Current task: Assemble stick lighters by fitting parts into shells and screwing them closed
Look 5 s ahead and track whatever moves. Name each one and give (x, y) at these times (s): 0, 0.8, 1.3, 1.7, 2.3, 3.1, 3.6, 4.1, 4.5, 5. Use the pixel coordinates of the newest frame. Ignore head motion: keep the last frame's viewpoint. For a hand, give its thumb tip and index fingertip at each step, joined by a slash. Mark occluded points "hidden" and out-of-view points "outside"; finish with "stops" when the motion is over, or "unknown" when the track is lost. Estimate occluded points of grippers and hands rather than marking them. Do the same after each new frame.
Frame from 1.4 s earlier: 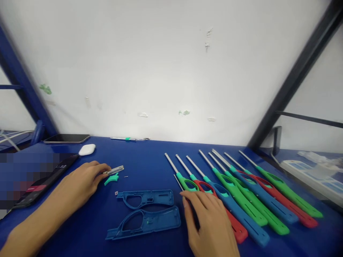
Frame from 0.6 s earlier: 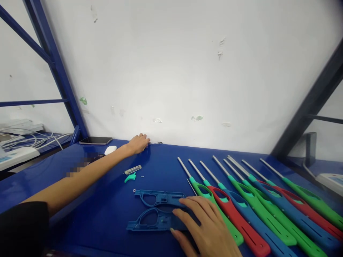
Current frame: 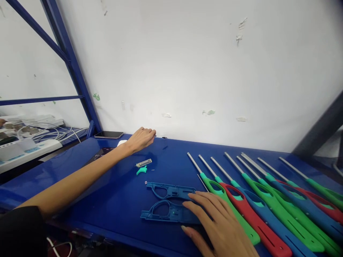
metal nozzle tube with green collar and wires: (155, 137) (139, 182) (126, 168) (132, 177) (137, 208) (135, 213) (135, 210) (137, 210) (141, 210) (141, 211)
blue lighter shell half: (174, 191) (172, 190) (170, 195) (168, 201) (170, 220) (171, 222) (170, 222) (172, 223) stops
blue lighter shell half: (173, 213) (173, 213) (176, 192) (178, 179) stops
left hand: (157, 142)/(157, 135) (137, 183)/(143, 180) (123, 174)/(129, 167) (128, 181)/(135, 176) (136, 209)/(145, 204) (132, 216)/(144, 203) (127, 213)/(145, 209) (126, 214)/(144, 212) (129, 213)/(146, 209) (128, 214)/(147, 209)
right hand: (186, 223)/(184, 205) (188, 193)/(183, 197) unknown

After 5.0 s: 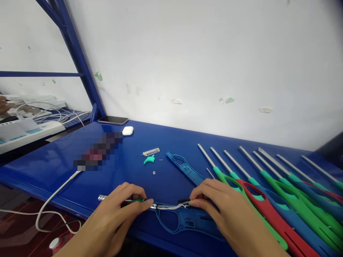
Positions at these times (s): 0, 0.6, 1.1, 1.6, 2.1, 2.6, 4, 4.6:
blue lighter shell half: (185, 219) (184, 221) (183, 222) (183, 221) (184, 221) (186, 223) (189, 229) (187, 227)
green plastic trigger: (149, 159) (149, 159) (149, 159) (149, 159) (153, 167) (175, 218) (183, 226) (181, 222)
left hand: (135, 205)/(156, 201) (136, 204)/(154, 204) (136, 205)/(154, 204) (144, 183)/(148, 169) (146, 167)/(145, 171) (158, 207)/(167, 213) (166, 214)/(173, 227) (163, 211)/(176, 218)
right hand: (196, 198)/(191, 206) (198, 212)/(195, 224) (197, 218)/(192, 227) unknown

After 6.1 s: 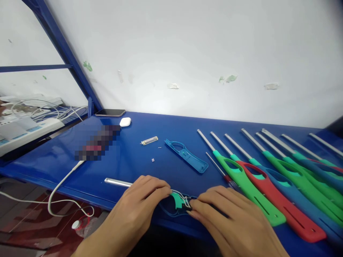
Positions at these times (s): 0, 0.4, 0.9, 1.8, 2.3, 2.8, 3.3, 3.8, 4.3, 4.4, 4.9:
blue lighter shell half: (184, 206) (184, 207) (185, 208) (184, 207) (183, 209) (184, 208) (187, 198) stops
green plastic trigger: (178, 201) (177, 202) (177, 202) (177, 203) (176, 203) (176, 203) (175, 194) stops
left hand: (154, 194)/(172, 195) (154, 195)/(171, 194) (156, 196)/(171, 196) (153, 195)/(173, 194) (163, 204)/(173, 199) (163, 207)/(173, 200) (146, 159)/(151, 153) (147, 149)/(145, 143) (144, 184)/(152, 178) (146, 184)/(155, 184) (151, 181)/(158, 190)
right hand: (196, 210)/(191, 211) (196, 208)/(191, 212) (204, 195)/(188, 201) (196, 200)/(190, 194) (199, 210)/(190, 213) (198, 207)/(188, 212) (197, 204)/(190, 190) (198, 207)/(188, 187) (196, 206)/(191, 187) stops

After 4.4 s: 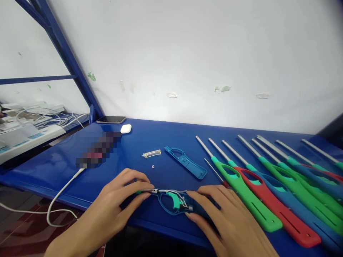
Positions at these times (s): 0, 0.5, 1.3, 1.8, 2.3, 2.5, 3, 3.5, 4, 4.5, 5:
left hand: (146, 191)/(155, 190) (151, 188)/(158, 196) (153, 190)/(158, 190) (155, 190)/(161, 195) (156, 188)/(163, 193) (155, 189)/(163, 192) (154, 190)/(162, 193) (151, 191)/(163, 195) (154, 189)/(160, 193) (154, 189)/(155, 202) (147, 190)/(160, 201)

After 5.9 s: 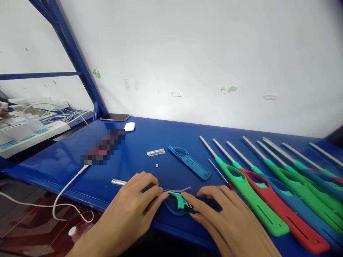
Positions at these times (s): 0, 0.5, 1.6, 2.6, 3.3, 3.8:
clear fuel tank: (156, 152) (156, 152) (156, 152) (211, 192) (208, 194) (208, 195)
left hand: (162, 191)/(161, 202) (162, 189)/(163, 200) (151, 166)/(156, 161) (159, 160)/(160, 158) (162, 164)/(160, 160) (164, 167)/(161, 161)
right hand: (199, 210)/(183, 195) (197, 209)/(184, 182) (198, 213)/(187, 189) (220, 200)/(212, 188) (218, 200)/(209, 188) (218, 202)/(209, 190)

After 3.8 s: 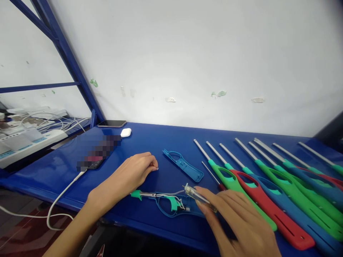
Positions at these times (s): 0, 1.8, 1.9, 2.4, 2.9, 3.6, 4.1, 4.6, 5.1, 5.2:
clear fuel tank: (200, 198) hidden hidden hidden (195, 159) (191, 168) (191, 170) (184, 170) stops
small square metal clip: (158, 168) hidden hidden hidden hidden (170, 168) (169, 172) (166, 170) stops

